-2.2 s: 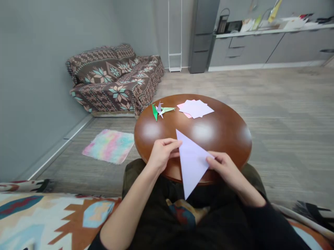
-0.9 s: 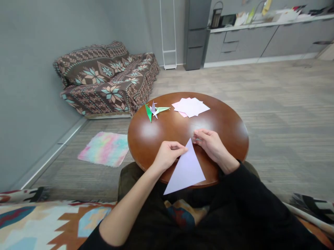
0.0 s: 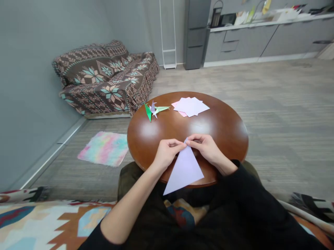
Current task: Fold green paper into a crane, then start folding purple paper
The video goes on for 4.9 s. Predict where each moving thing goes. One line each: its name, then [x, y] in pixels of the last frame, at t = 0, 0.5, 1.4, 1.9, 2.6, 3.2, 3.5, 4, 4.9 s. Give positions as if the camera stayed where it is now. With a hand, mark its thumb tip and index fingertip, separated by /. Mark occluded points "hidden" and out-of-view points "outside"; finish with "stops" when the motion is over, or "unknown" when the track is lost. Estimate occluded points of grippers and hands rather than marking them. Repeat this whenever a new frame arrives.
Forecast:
folded purple paper triangle: [185, 171] [183, 163] [184, 164] [187, 171] [187, 170] [187, 172] [187, 171] [191, 169] [190, 168]
left hand: [189, 145]/[186, 148] [183, 140]/[181, 142] [183, 141]/[182, 142] [189, 144]/[187, 148] [189, 146]/[188, 148] [190, 147]/[188, 150] [188, 145]/[186, 147] [189, 147]/[186, 152] [186, 151]/[182, 154]
right hand: [185, 142]/[187, 143] [183, 144]/[187, 149] [184, 146]/[187, 150] [184, 145]/[187, 144] [192, 135]/[193, 137] [191, 135]/[192, 137] [185, 142]/[187, 144] [189, 139]/[191, 142] [190, 137]/[192, 141]

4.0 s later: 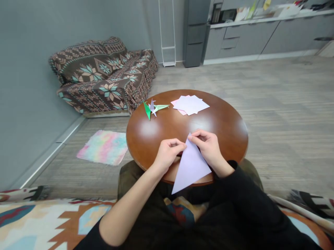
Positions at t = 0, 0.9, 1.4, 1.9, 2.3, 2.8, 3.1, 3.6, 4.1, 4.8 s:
folded purple paper triangle: [191, 167] [190, 167] [192, 157] [184, 144] [179, 136] [177, 138] [180, 129] [176, 102] [178, 102] [163, 101]
left hand: [189, 146]/[186, 150] [186, 149]/[182, 152] [178, 164]/[173, 167] [184, 144]/[184, 148] [176, 138]/[179, 139] [176, 139]/[177, 139] [178, 130]/[177, 132] [178, 107]/[176, 113] [181, 110]/[179, 116] [168, 105]/[165, 113]
right hand: [188, 138]/[190, 141] [190, 135]/[192, 139] [198, 129]/[200, 133] [191, 129]/[189, 131] [188, 137]/[192, 141] [188, 136]/[192, 142] [191, 129]/[194, 133] [182, 112]/[185, 115] [181, 116]/[180, 117] [188, 116]/[187, 117]

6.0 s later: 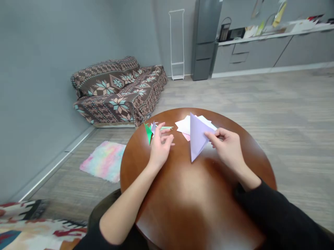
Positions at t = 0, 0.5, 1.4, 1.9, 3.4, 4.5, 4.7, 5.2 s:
folded purple paper triangle: [198, 135] [186, 148] [199, 149] [197, 153] [190, 162] [190, 153] [187, 155] [186, 153]
left hand: [175, 136]/[166, 125] [192, 156]/[193, 145] [180, 145]/[183, 142] [185, 147]/[187, 135] [187, 152]/[191, 152] [180, 144]/[182, 146] [180, 141]/[182, 141] [184, 149]/[181, 136]
right hand: [204, 133]/[213, 144] [190, 153]/[201, 157] [216, 138]/[213, 137] [204, 146]/[203, 147] [193, 152]/[194, 157] [201, 149]/[201, 153] [195, 151]/[194, 153] [196, 144]/[205, 128]

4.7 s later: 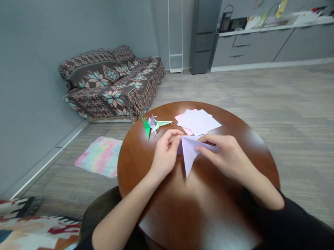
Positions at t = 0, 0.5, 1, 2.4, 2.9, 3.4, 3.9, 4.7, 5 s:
folded purple paper triangle: [190, 151] [189, 149] [193, 158] [191, 164] [191, 160] [191, 162] [189, 162] [187, 164] [195, 158]
left hand: [182, 136]/[184, 137] [188, 145]/[184, 131] [194, 147]/[195, 144] [195, 150]/[190, 154] [190, 148]/[189, 147] [185, 148]/[181, 148] [192, 150]/[187, 153] [191, 150]/[186, 152] [189, 147]/[184, 149]
right hand: [199, 147]/[197, 149] [200, 139]/[211, 122] [199, 143]/[200, 146] [201, 153]/[203, 159] [203, 151]/[205, 158] [203, 152]/[206, 159] [202, 152]/[202, 158] [202, 154]/[201, 159] [211, 141]/[213, 146]

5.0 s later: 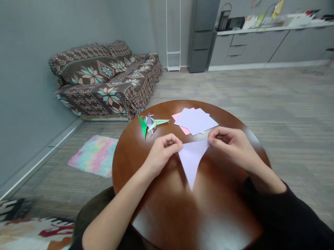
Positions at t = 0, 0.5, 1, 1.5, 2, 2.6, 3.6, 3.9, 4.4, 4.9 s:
folded purple paper triangle: [192, 158] [201, 163] [193, 177] [193, 177] [197, 159] [206, 153] [202, 156] [200, 152] [206, 161] [197, 152]
left hand: [187, 146]/[180, 148] [195, 151]/[189, 152] [195, 149]/[190, 154] [195, 150]/[188, 157] [189, 144]/[186, 153] [193, 155]/[188, 157] [191, 155]/[185, 158] [190, 151]/[181, 155] [192, 163]/[189, 163] [188, 152]/[182, 155]
right hand: [208, 140]/[210, 145] [198, 146]/[200, 149] [192, 155]/[193, 162] [192, 157]/[191, 163] [196, 154]/[199, 161] [195, 154]/[198, 156] [197, 157]/[195, 155] [200, 151]/[206, 155] [195, 160]/[197, 161] [213, 143]/[216, 146]

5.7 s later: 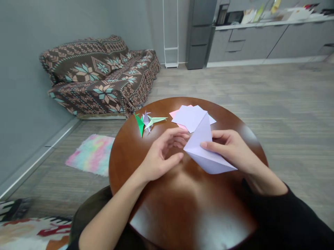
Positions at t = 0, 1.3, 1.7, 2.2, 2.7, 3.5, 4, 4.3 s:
folded purple paper triangle: [205, 148] [188, 147] [180, 134] [192, 157] [186, 166] [188, 163] [188, 156] [187, 156]
left hand: [186, 155]/[188, 135] [193, 163]/[189, 146] [183, 144]/[180, 139] [182, 143]/[189, 141] [185, 144]/[185, 145] [181, 141]/[181, 141] [177, 139]/[178, 138] [177, 139]/[178, 138]
right hand: [200, 145]/[197, 145] [190, 151]/[193, 148] [199, 141]/[191, 131] [199, 147]/[198, 152] [188, 153]/[190, 161] [190, 149]/[191, 157] [193, 147]/[195, 152] [192, 147]/[194, 152]

